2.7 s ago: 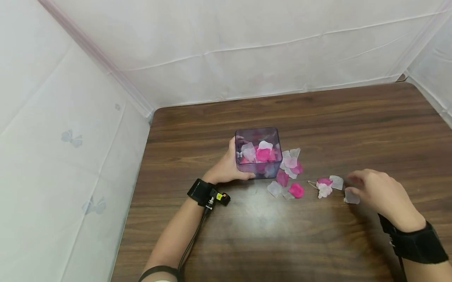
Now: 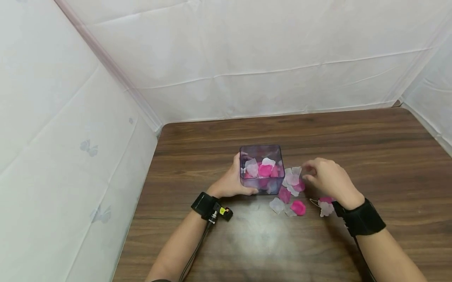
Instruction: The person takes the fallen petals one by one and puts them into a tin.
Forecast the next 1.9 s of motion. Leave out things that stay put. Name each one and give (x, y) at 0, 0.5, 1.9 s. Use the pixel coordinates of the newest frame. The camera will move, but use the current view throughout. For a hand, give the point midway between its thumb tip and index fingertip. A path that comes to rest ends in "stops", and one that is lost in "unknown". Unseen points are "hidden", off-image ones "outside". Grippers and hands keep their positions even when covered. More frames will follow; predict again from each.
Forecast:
right hand: (297, 172) (288, 182) unknown

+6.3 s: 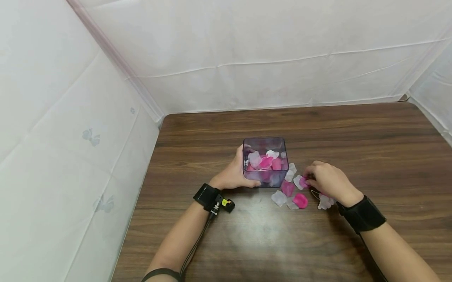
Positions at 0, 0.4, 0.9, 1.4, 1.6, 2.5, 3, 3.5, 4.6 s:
magenta petal: (304, 182) (308, 172) (292, 147) (261, 151) (259, 151) hidden hidden hidden hidden
white petal: (298, 183) (298, 183) (298, 183) (298, 183) (298, 183) (298, 183) (297, 180) (302, 171) (268, 151)
right hand: (300, 181) (305, 172) (288, 149) (257, 150) (255, 150) (299, 166) (294, 183) (301, 172) (267, 152)

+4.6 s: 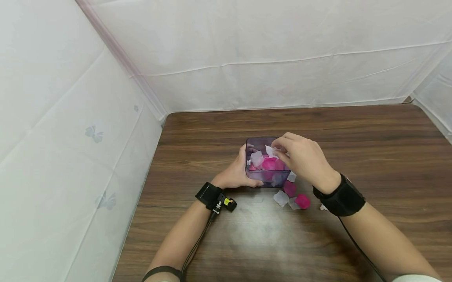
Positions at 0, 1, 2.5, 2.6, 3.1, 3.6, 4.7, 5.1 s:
pale petal with metal pin: (323, 207) (323, 207) (309, 159) (302, 155) (266, 152) stops
magenta petal: (327, 189) (327, 189) (327, 189) (327, 189) (327, 189) (327, 189) (310, 156) (297, 146)
right hand: (269, 151) (319, 180) (304, 148) (297, 143) (276, 144) (311, 169) (306, 159) (293, 150)

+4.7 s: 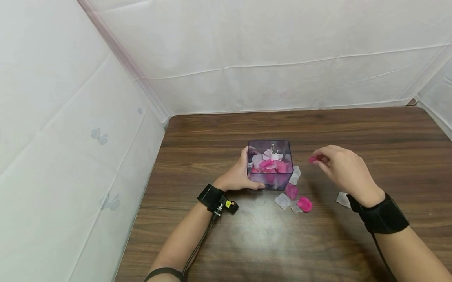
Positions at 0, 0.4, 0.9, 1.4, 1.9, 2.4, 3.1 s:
magenta petal: (313, 159) (300, 149) (280, 157) hidden hidden hidden hidden
white petal: (343, 200) (343, 200) (343, 200) (343, 200) (343, 200) (340, 198) (333, 177)
right hand: (309, 162) (296, 152) (282, 152) (307, 156) (335, 192) (334, 202) (327, 177)

